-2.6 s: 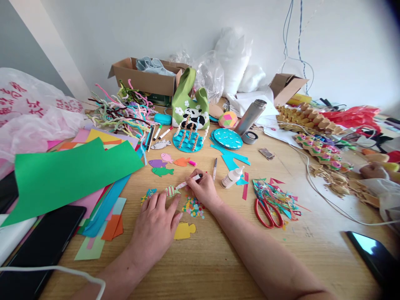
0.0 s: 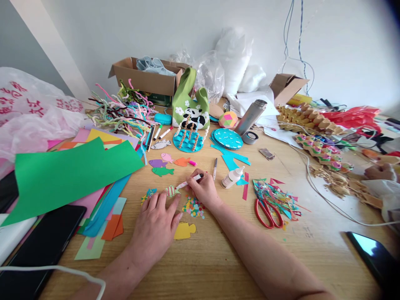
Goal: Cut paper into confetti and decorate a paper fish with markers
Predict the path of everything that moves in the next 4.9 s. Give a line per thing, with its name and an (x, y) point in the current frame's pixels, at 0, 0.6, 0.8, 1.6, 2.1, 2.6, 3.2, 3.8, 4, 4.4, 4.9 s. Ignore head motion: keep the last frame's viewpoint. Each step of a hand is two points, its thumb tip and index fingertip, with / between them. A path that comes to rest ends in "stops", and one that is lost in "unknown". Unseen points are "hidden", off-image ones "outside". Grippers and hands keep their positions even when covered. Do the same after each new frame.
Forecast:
left hand: (178, 211)/(180, 196) (178, 211)/(180, 194) (178, 211)/(179, 195) (178, 211)/(179, 196) (178, 211)/(179, 195) (178, 211)/(179, 195) (178, 211)/(179, 195) (179, 211)/(174, 200) (179, 211)/(173, 202) (179, 211)/(173, 203) (176, 207)/(173, 193)
right hand: (188, 179)/(191, 181) (188, 179)/(191, 181) (187, 179)/(191, 181) (188, 180)/(191, 182) (188, 182)/(191, 182) (188, 182)/(191, 183) (188, 182)/(191, 183) (188, 178)/(191, 180) (186, 178)/(190, 181) (186, 178)/(189, 181) (192, 171)/(194, 176)

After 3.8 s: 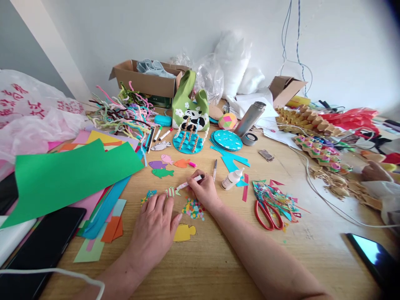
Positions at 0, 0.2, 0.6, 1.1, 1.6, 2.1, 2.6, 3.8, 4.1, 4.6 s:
white marker with pink tip: (189, 182) (189, 182) (188, 182) (193, 177) (193, 177) (190, 179) (197, 177) (191, 178) (191, 175) (186, 183)
left hand: (179, 213)/(174, 202) (179, 213)/(173, 204) (179, 212)/(173, 205) (176, 209)/(173, 195) (167, 203)/(171, 192) (166, 202)/(171, 187) (169, 204)/(175, 188) (175, 210)/(178, 197) (175, 208)/(175, 194) (168, 204)/(169, 199)
right hand: (188, 180)/(191, 182) (186, 180)/(190, 182) (185, 179)/(189, 182) (192, 173)/(194, 178) (186, 181)/(180, 178) (185, 184)/(180, 188) (191, 179)/(184, 178) (184, 182)/(180, 184) (186, 181)/(181, 182) (181, 189)/(177, 190)

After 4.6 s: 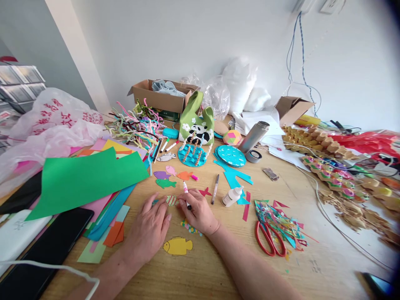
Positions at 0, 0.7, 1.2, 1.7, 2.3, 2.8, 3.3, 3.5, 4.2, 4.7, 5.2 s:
white marker with pink tip: (187, 196) (190, 189) (197, 186) (199, 187) (188, 192) stops
left hand: (168, 215)/(170, 210) (171, 217)/(174, 211) (172, 218)/(175, 208) (172, 218)/(175, 209) (173, 220)/(177, 209) stops
right hand: (182, 201)/(177, 202) (184, 194)/(180, 195) (193, 189)/(190, 178) (198, 186)/(192, 184) (186, 190)/(190, 192) (185, 191)/(189, 194) (186, 192)/(187, 192) (185, 193)/(187, 194) stops

